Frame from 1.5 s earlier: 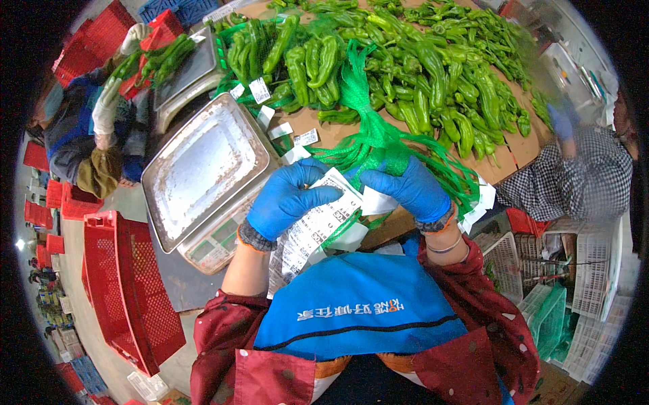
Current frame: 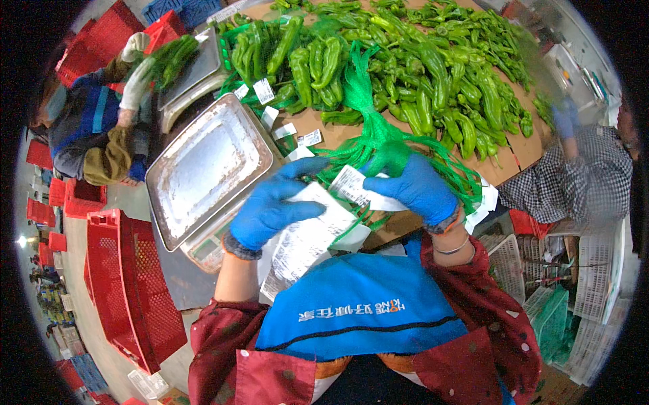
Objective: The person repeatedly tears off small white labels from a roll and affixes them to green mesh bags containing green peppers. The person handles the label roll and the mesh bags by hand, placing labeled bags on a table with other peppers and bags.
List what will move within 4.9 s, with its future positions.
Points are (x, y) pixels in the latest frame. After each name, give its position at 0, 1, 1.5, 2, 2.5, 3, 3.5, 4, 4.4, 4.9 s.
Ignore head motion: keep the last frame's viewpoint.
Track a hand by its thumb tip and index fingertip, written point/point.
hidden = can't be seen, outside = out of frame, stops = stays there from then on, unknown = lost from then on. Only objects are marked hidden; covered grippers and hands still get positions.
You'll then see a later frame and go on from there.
strip of white printed labels: (307, 233) (282, 233) (275, 244) (320, 230) (302, 219) (309, 223) (322, 219) (322, 221) (324, 222) (299, 234)
left hand: (325, 210)/(328, 194) (286, 201)/(286, 195) (271, 225)/(277, 209) (332, 198)/(331, 185) (318, 177)/(316, 160) (326, 185)/(319, 175) (341, 191)/(339, 182) (341, 190)/(339, 183) (341, 188)/(335, 186) (320, 202)/(320, 190)
right hand: (367, 186)/(365, 175) (397, 154)/(397, 157) (361, 174)/(355, 167) (352, 177)/(341, 169) (342, 194)/(336, 186) (363, 159)/(359, 155) (360, 167)/(351, 174) (356, 170)/(358, 183) (354, 189)/(352, 182) (369, 160)/(365, 154)

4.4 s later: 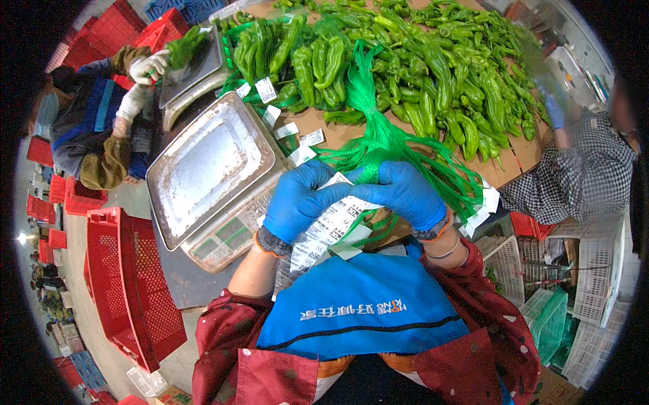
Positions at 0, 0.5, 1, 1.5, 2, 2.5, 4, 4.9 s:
strip of white printed labels: (327, 223) (301, 234) (266, 228) (307, 216) (297, 217) (325, 219) (318, 225) (260, 249)
left hand: (343, 188)/(338, 186) (323, 203)/(323, 191) (270, 190)/(268, 181) (319, 172)/(312, 166) (309, 172)/(308, 170) (346, 186)/(344, 175) (326, 204)/(327, 190) (242, 229)/(248, 213)
right hand: (357, 189)/(355, 183) (373, 161)/(368, 155) (424, 145)/(397, 149) (346, 192)/(331, 190) (364, 166)/(351, 160) (357, 159)/(348, 165) (345, 190)/(338, 169) (427, 202)/(442, 179)

